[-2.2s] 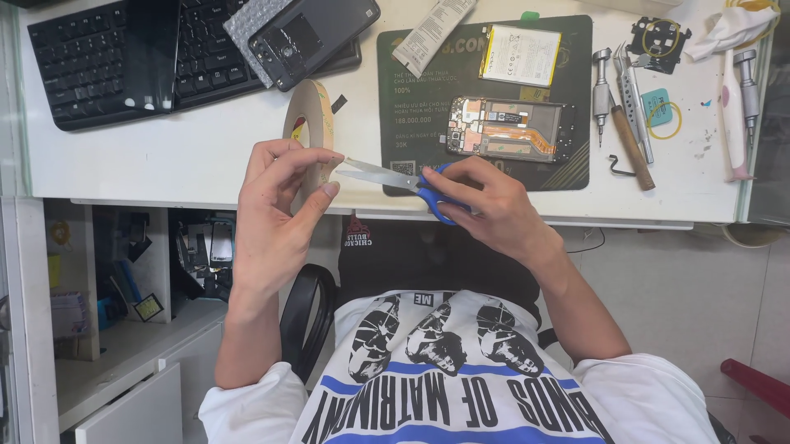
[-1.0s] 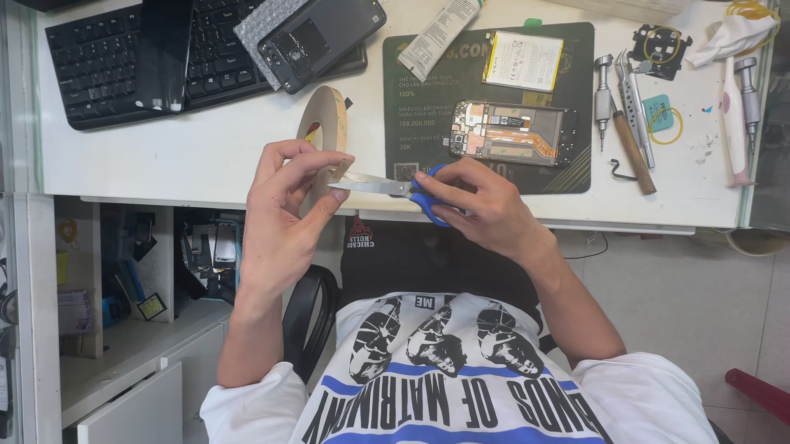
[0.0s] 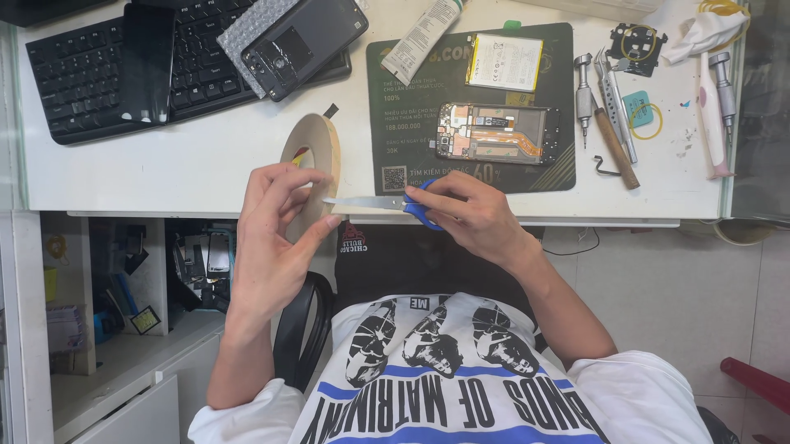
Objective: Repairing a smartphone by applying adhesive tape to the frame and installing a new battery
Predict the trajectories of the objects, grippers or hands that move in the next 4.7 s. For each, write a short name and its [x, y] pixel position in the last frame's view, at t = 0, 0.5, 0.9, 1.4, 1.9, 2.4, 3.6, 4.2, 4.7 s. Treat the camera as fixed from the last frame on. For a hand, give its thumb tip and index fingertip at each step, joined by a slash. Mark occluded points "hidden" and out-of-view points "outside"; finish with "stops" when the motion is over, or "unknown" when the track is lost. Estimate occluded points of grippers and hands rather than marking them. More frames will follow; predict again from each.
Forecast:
roll of brown adhesive tape: [310, 166] [244, 174] [219, 170] [234, 169] stops
blue-handled scissors: [400, 202] [380, 178] [371, 174] [376, 171] stops
small cut strip of tape: hidden hidden hidden hidden [509, 193] [538, 109] [529, 113] stops
left hand: [334, 217]/[328, 176] [281, 219]/[274, 176] [259, 213]/[255, 172] [437, 224]/[442, 188] [500, 215]/[513, 190] [515, 164]/[522, 108] [508, 165]/[518, 112] [508, 159]/[527, 113] [507, 161]/[525, 112]
right hand: [426, 207]/[406, 192] [410, 188]/[385, 170] [416, 205]/[388, 174] [441, 200]/[439, 171] [511, 199]/[507, 192] [555, 104]/[555, 107] [543, 105]/[544, 110] [539, 112]/[540, 113] [558, 113]/[551, 105]

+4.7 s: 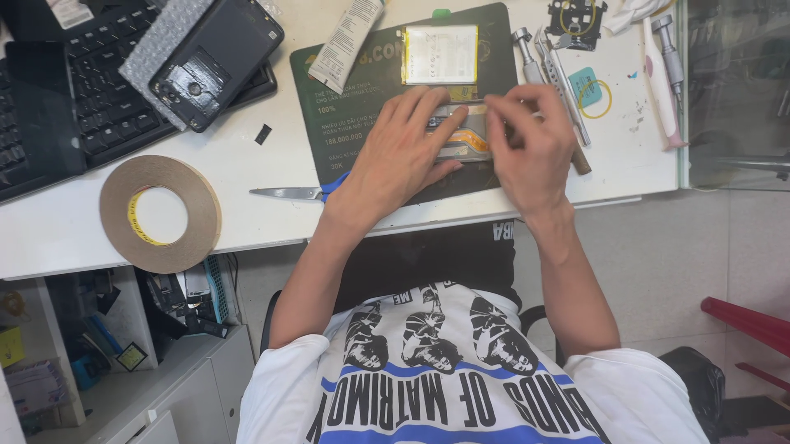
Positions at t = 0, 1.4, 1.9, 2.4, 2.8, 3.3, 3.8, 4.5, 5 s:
clear plastic film: hidden hidden hidden hidden [346, 201] [412, 176] [442, 132] [421, 31] [428, 43]
left hand: [454, 161]/[461, 110] [122, 84]/[53, 34] unknown
right hand: [496, 107]/[487, 99] [520, 122]/[511, 101] [517, 118]/[512, 100] [522, 118]/[514, 102] [429, 195]/[419, 138] [445, 174]/[446, 169] [471, 126]/[474, 129] [466, 82]/[451, 35] [436, 92]/[442, 101]

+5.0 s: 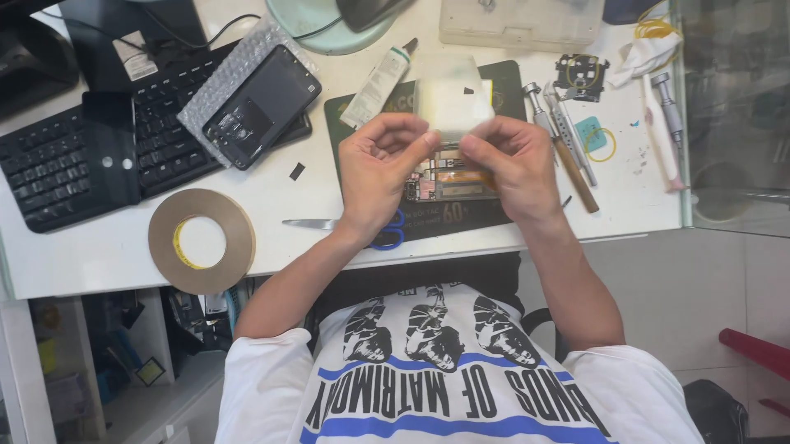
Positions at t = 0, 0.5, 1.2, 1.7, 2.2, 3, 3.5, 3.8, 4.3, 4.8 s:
clear plastic film: [451, 99] [448, 137] [449, 137] [453, 144] [455, 154] [469, 185] [421, 193] [393, 184] [414, 207] [412, 201]
phone battery with yellow edge: [457, 101] [457, 101] [457, 101] [457, 101] [457, 101] [457, 101] [457, 101] [457, 101] [459, 107] [514, 104]
left hand: [437, 136]/[425, 124] [452, 154]/[454, 149] [457, 150]/[460, 151] [458, 168]/[460, 167] [460, 179]/[463, 174] [467, 202]/[472, 196] [424, 236]/[419, 191] [378, 187]/[393, 173] [399, 190]/[396, 191] [397, 190]/[396, 178]
right hand: [457, 139]/[461, 146] [469, 176]/[475, 182] [478, 170]/[477, 175] [490, 168]/[478, 169] [473, 168]/[467, 174] [533, 186]/[481, 173] [428, 220]/[428, 222] [444, 193]/[436, 175] [448, 137]/[464, 67] [517, 116]/[525, 86]

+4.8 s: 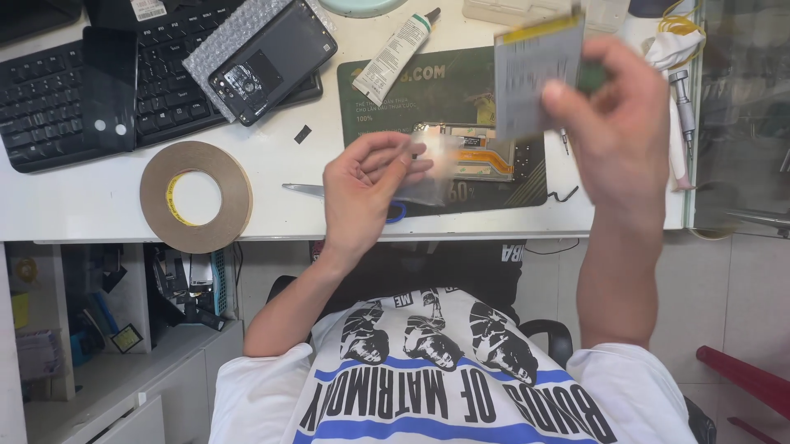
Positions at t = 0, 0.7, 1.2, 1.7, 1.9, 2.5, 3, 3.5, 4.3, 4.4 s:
phone battery with yellow edge: [538, 74] [460, 173] [459, 172] [457, 169] [459, 171] [459, 170] [459, 176] [452, 180] stops
left hand: [408, 156]/[408, 143] [416, 162]/[435, 144] [417, 162]/[437, 141] [420, 165]/[436, 144] [407, 163]/[437, 144] [412, 172]/[437, 146] [423, 180]/[437, 150] [437, 180]/[437, 155] [435, 184]/[427, 164] [436, 188]/[428, 167]
right hand: [540, 86]/[551, 56] [467, 185]/[484, 147] [465, 181]/[482, 144] [464, 178]/[481, 143] [464, 178]/[482, 144] [466, 174]/[489, 143] [463, 181]/[501, 131] [458, 187]/[490, 142] [483, 177]/[475, 168] [481, 178]/[479, 165]

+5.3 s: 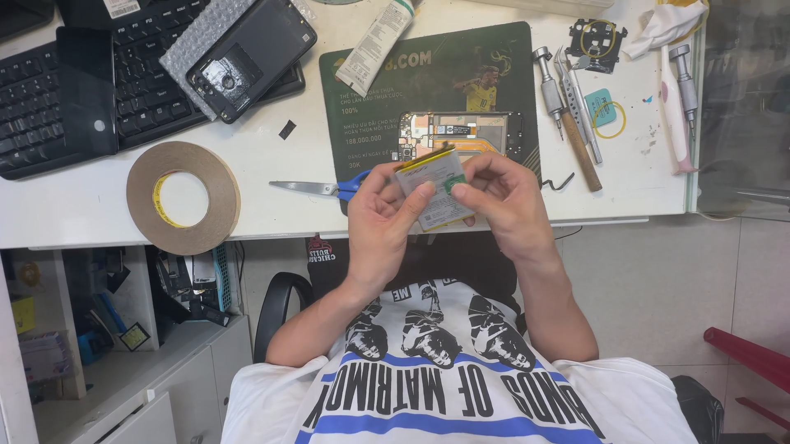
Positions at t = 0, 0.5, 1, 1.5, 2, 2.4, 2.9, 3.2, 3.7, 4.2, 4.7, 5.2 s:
clear plastic film: hidden hidden hidden [432, 185] [423, 183] [416, 181] hidden hidden hidden [423, 175] stops
phone battery with yellow edge: [436, 189] [445, 183] [451, 187] [460, 186] [447, 175] [439, 175] [431, 175] [432, 174] [444, 169] [452, 172] [439, 172] [422, 179]
left hand: [427, 190]/[420, 169] [431, 189]/[435, 168] [441, 196]/[438, 170] [450, 204]/[444, 190] [443, 196]/[439, 188] [438, 196]/[430, 175] [424, 177]/[416, 170] [402, 168]/[406, 167] [398, 173]/[388, 147] [427, 187]/[411, 165] [423, 184]/[416, 177] [389, 177]/[399, 174]
right hand: [455, 192]/[463, 186] [466, 187]/[470, 190] [471, 188]/[480, 187] [470, 190]/[485, 188] [463, 194]/[476, 180] [450, 193]/[467, 166] [444, 197]/[464, 157] [456, 191]/[465, 158] [467, 187]/[475, 158] [470, 192]/[482, 165] [478, 177]/[476, 162] [460, 190]/[455, 189]

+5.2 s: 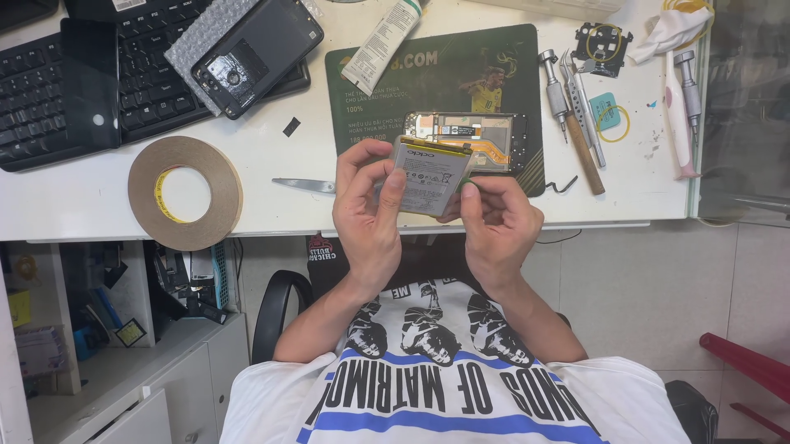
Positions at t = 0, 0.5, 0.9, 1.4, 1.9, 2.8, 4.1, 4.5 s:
clear plastic film: [432, 170] [436, 174] [486, 154] [525, 150] [532, 165] [491, 173] [472, 162] [446, 163]
phone battery with yellow edge: [430, 178] [436, 203] [418, 218] [448, 222] [434, 191] [437, 192] [437, 210] [429, 198]
left hand: [397, 175]/[407, 172] [396, 198]/[411, 195] [380, 205]/[401, 205] [443, 212]/[452, 198] [439, 196]/[402, 171] [450, 194]/[435, 159] [443, 204]/[437, 179] [432, 194]/[423, 175]
right hand: [467, 190]/[462, 189] [472, 196]/[461, 203] [517, 158]/[515, 166] [535, 154]/[558, 166] [574, 177]/[587, 197] [497, 174]/[518, 157] [482, 173]/[496, 170] [467, 186]/[469, 187]

